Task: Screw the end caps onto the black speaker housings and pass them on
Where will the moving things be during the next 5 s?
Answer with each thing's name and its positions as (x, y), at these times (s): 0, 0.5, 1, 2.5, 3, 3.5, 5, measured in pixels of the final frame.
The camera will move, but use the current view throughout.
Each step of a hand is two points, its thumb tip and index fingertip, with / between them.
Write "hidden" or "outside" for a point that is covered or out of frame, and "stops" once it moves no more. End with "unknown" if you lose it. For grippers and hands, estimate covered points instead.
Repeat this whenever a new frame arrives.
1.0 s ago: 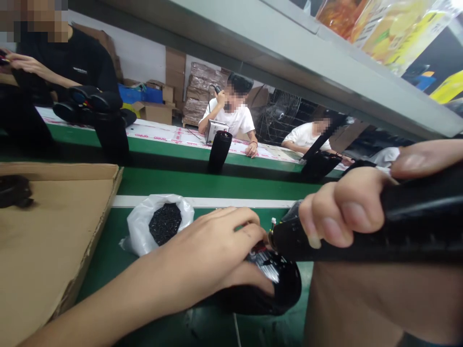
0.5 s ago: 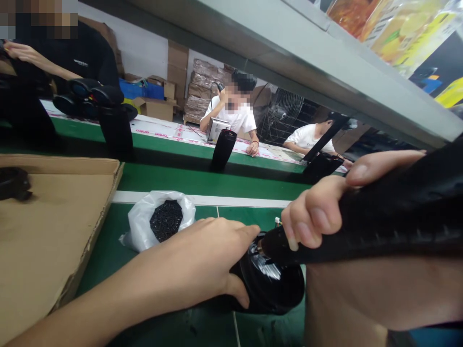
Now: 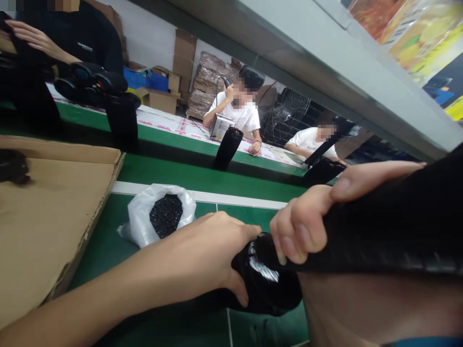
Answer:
black electric screwdriver: (376, 231) (381, 217) hidden (248, 195) (244, 192) (251, 191) hidden
black cylindrical speaker housing: (265, 277) (263, 277) (260, 276) (223, 141) stops
black cylindrical speaker housing: (123, 122) (123, 122) (123, 122) (151, 109) (161, 124) (253, 239) (261, 257)
left hand: (253, 304)/(260, 264) (251, 307)/(256, 260) (264, 321)/(269, 250) (185, 110)/(178, 102) (173, 126)/(165, 120) (253, 265)/(245, 238) (323, 267)/(324, 254)

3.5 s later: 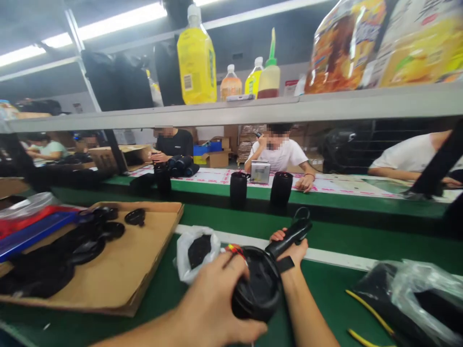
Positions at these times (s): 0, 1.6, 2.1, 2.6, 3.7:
black electric screwdriver: (289, 237) hidden hidden hidden (276, 194)
black cylindrical speaker housing: (256, 284) (229, 284) (229, 284) (229, 284) (233, 275)
left hand: (253, 313)/(242, 278) (252, 289)/(250, 277) (240, 263)/(248, 263) (233, 317)/(256, 243) (232, 312)/(242, 271)

